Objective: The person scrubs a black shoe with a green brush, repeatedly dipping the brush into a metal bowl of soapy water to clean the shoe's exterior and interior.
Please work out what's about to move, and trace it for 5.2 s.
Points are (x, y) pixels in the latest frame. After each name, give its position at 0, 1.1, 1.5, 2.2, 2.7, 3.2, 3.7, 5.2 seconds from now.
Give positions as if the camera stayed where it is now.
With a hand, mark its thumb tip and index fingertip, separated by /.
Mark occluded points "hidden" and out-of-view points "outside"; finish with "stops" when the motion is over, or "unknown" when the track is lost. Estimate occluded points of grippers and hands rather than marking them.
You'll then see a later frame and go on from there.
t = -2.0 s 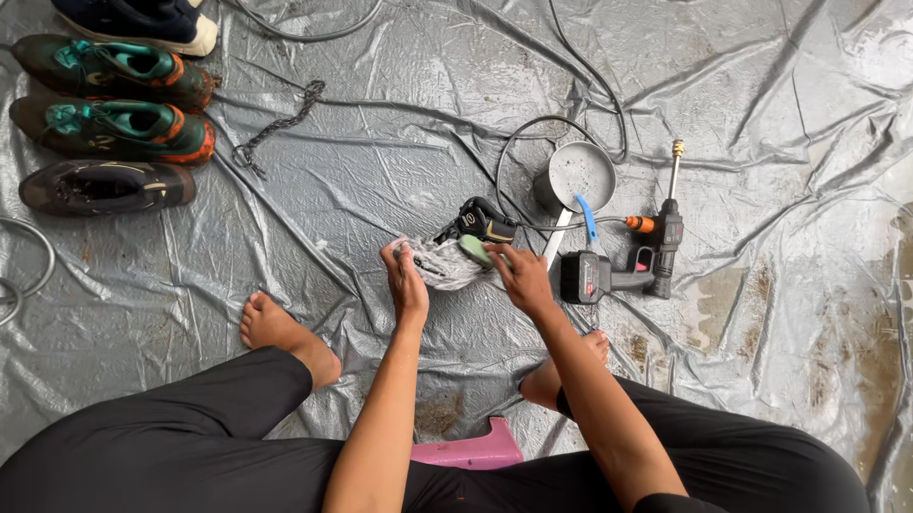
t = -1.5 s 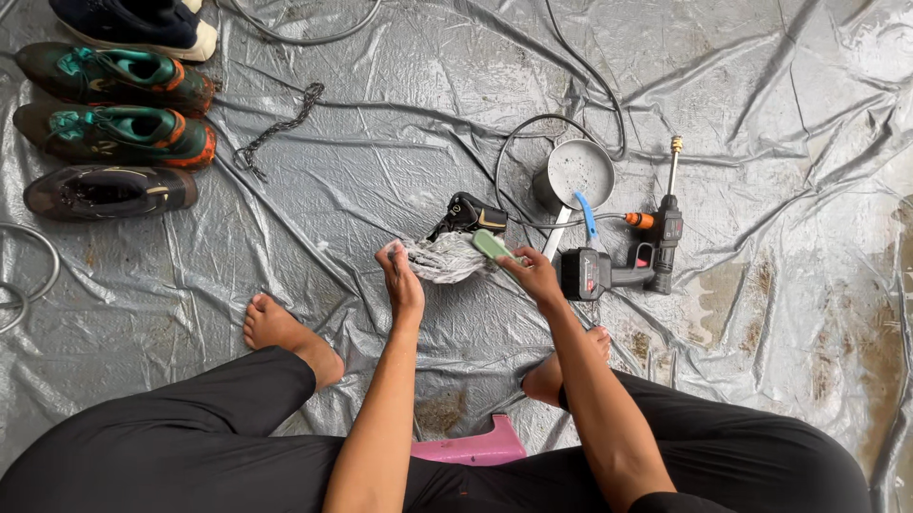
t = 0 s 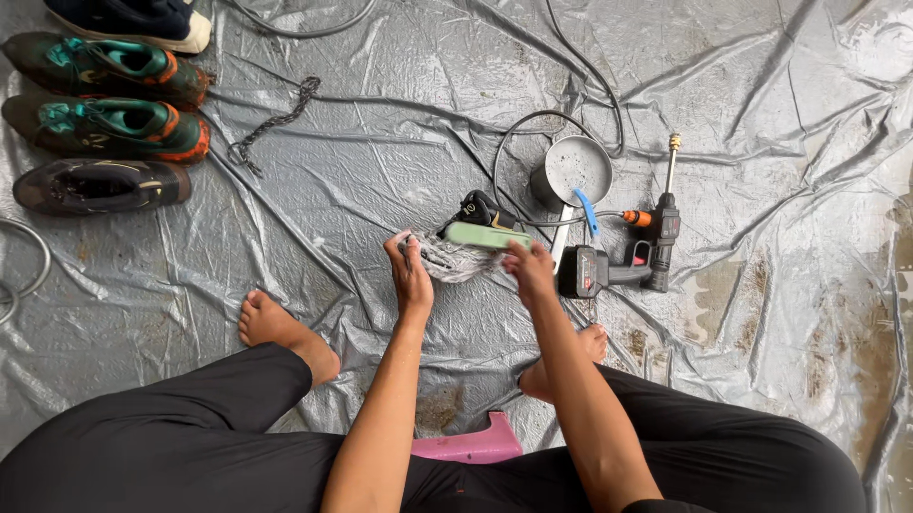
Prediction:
green scrub brush: (486, 237) (498, 241) (509, 235) (483, 237) (481, 249) (481, 263) (449, 250) (439, 259)
left hand: (409, 241)/(408, 234) (396, 247)/(395, 244) (404, 242)/(401, 239) (431, 236)/(424, 229) (420, 237)/(414, 230) (392, 239)/(390, 233) (405, 232)/(403, 224) (392, 233)/(394, 233)
right hand: (510, 241)/(519, 243) (522, 249)/(528, 254) (534, 245)/(533, 230) (510, 258)/(511, 242) (507, 276)/(512, 267) (496, 290)/(508, 279) (457, 280)/(477, 275) (449, 293)/(466, 276)

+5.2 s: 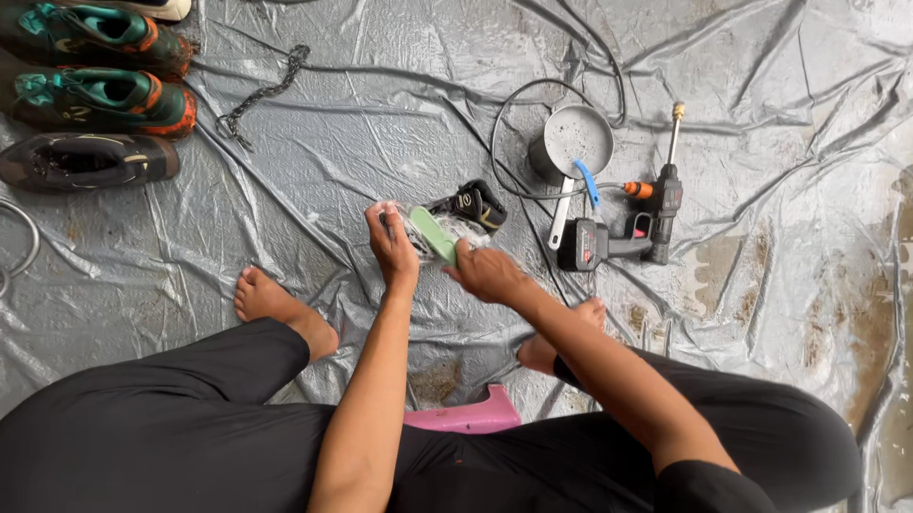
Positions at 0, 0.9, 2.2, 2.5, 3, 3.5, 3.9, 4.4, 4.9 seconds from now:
soapy black high-top shoe: (454, 228) (442, 227) (447, 235) (443, 225) (440, 226) (434, 218) (445, 217) (441, 221) (438, 220)
green scrub brush: (435, 235) (465, 240) (471, 257) (444, 251) (463, 244) (441, 252) (419, 252) (494, 228) (420, 256)
left hand: (386, 207)/(388, 208) (376, 224)/(384, 223) (387, 224)/(392, 217) (373, 227)/(386, 221) (377, 218)/(389, 221) (369, 225)/(379, 244) (376, 227)/(388, 252) (380, 223)/(385, 249) (392, 233)/(374, 261)
right hand: (445, 269)/(463, 252) (466, 272)/(485, 272) (463, 283)/(479, 300) (442, 281)/(459, 294) (458, 271)/(480, 280) (438, 278)/(458, 288) (423, 282)/(442, 287) (480, 251)/(496, 268) (420, 283)/(443, 290)

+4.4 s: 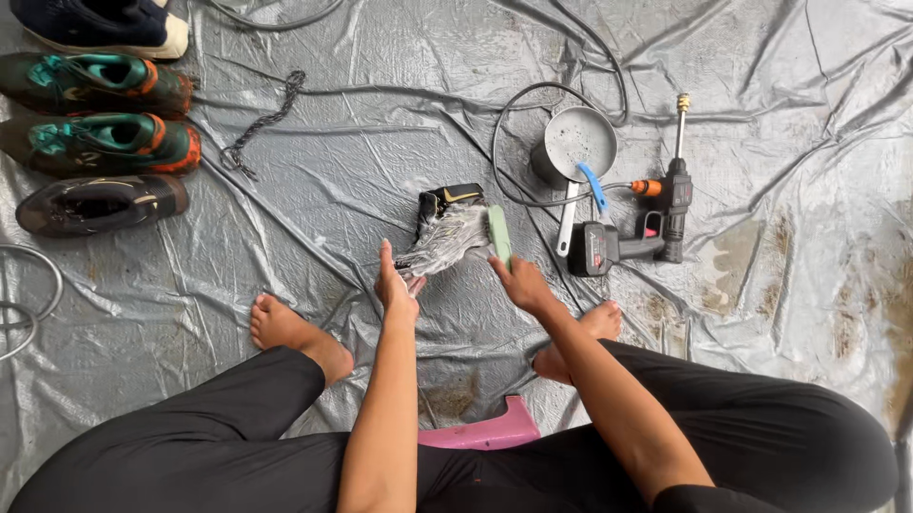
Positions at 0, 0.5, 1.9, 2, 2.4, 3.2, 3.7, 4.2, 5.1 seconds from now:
soapy black high-top shoe: (445, 232) (443, 231) (456, 229) (460, 243) (464, 252) (444, 223) (447, 221) (449, 212) (435, 236)
green scrub brush: (499, 237) (427, 271) (557, 173) (594, 142) (572, 160) (493, 203) (464, 248) (472, 235) (470, 246)
left hand: (385, 240)/(393, 264) (397, 249)/(383, 276) (430, 266)/(407, 291) (447, 275)/(430, 292) (441, 220)/(431, 221) (412, 257)/(430, 268) (416, 252)/(442, 257) (419, 218)/(445, 236) (391, 250)/(425, 253)
right hand: (486, 261)/(504, 276) (428, 298)/(452, 302) (536, 187)/(550, 220) (564, 165)/(571, 199) (564, 177)/(577, 179) (493, 226)/(503, 222) (471, 266)/(474, 246) (473, 256)/(478, 234) (472, 267)/(473, 245)

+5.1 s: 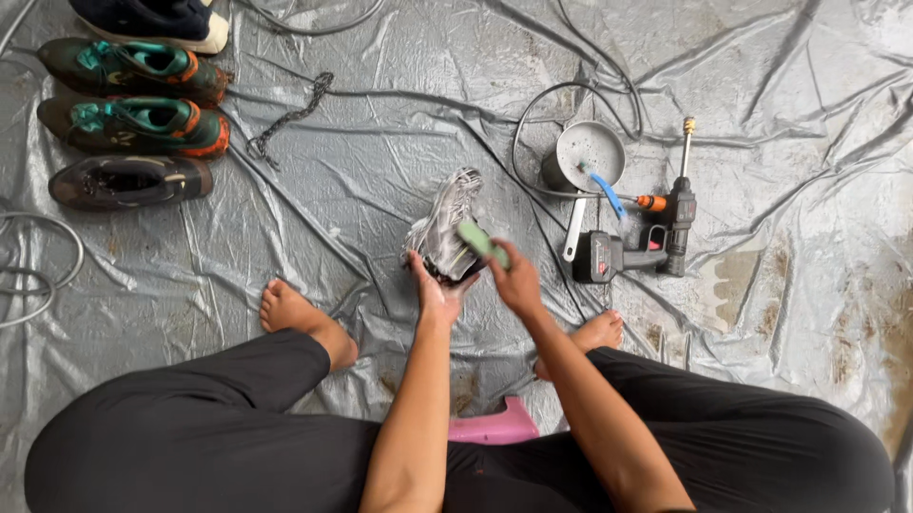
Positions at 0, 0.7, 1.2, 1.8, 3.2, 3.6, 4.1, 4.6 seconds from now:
soapy black high-top shoe: (448, 232) (457, 231) (453, 229) (457, 222) (463, 228) (462, 221) (457, 229) (452, 230)
green scrub brush: (482, 242) (487, 241) (479, 240) (459, 252) (477, 247) (464, 256) (487, 241) (480, 241)
left hand: (406, 241)/(436, 249) (409, 232)/(442, 242) (408, 235)/(444, 235) (402, 226)/(443, 236) (422, 224)/(456, 233) (413, 229)/(450, 240) (410, 231)/(452, 239) (400, 233)/(445, 247)
right hand: (483, 262)/(485, 243) (487, 258)/(490, 240) (480, 258)/(482, 240) (467, 271)/(465, 244) (482, 264)/(484, 242) (469, 272)/(469, 250) (493, 253)/(495, 241) (481, 255)/(483, 238)

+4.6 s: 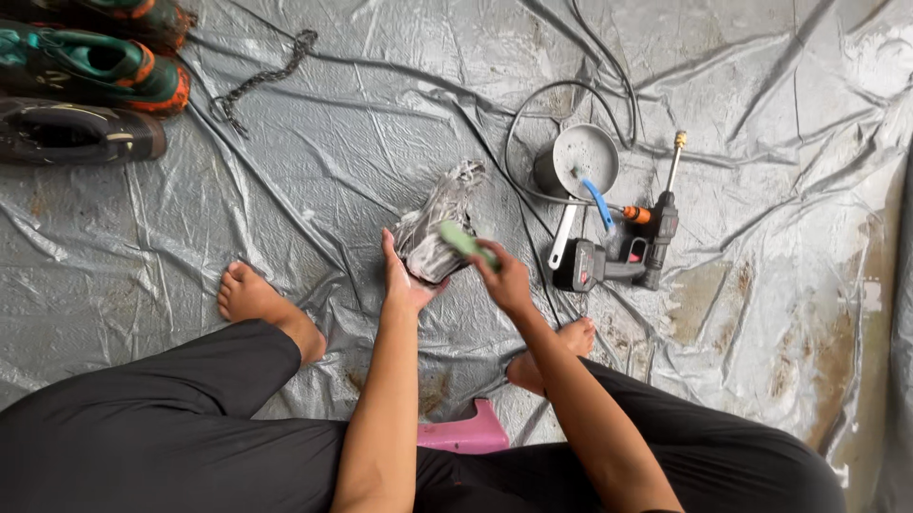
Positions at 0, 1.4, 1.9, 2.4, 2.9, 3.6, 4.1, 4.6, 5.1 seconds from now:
soapy black high-top shoe: (438, 228) (467, 236) (467, 226) (464, 214) (457, 216) (451, 216) (444, 233) (444, 225) (439, 232)
green scrub brush: (468, 244) (471, 266) (505, 247) (456, 262) (483, 230) (535, 196) (587, 189) (583, 170) (484, 245)
left hand: (384, 227)/(428, 244) (410, 232)/(448, 251) (412, 235)/(447, 247) (431, 231)/(454, 236) (416, 246)/(455, 263) (425, 235)/(443, 258) (403, 244)/(388, 253) (413, 238)/(425, 245) (423, 246)/(434, 244)
right hand: (468, 259)/(471, 241) (481, 281)/(482, 263) (505, 261)/(508, 247) (468, 278)/(469, 258) (490, 246)/(496, 229) (533, 210)/(545, 207) (579, 198)/(595, 196) (586, 195)/(581, 202) (488, 258)/(491, 242)

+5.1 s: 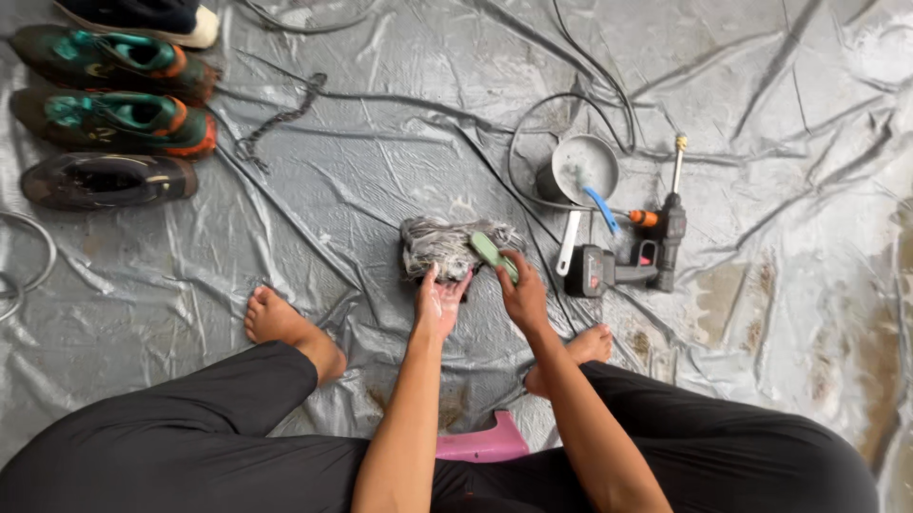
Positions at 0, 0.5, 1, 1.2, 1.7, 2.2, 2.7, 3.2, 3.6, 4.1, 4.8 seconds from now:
green scrub brush: (494, 255) (462, 270) (487, 261) (487, 259) (460, 268) (499, 261) (451, 265) (484, 258) (490, 263) (459, 261) (471, 257)
left hand: (436, 261)/(447, 259) (416, 254)/(440, 251) (402, 252)/(442, 248) (401, 257)/(440, 253) (406, 257)/(444, 247) (403, 257)/(441, 251) (410, 260)/(442, 253) (417, 260)/(427, 269) (426, 261)/(424, 269) (428, 256)/(427, 263) (431, 252)/(426, 257)
right hand: (498, 267)/(500, 252) (460, 285)/(465, 265) (484, 276)/(490, 259) (484, 273)/(488, 258) (460, 279)/(464, 261) (499, 272)/(504, 259) (453, 276)/(455, 258) (482, 273)/(486, 258) (490, 273)/(496, 263) (455, 275)/(461, 260) (468, 265)/(476, 258)

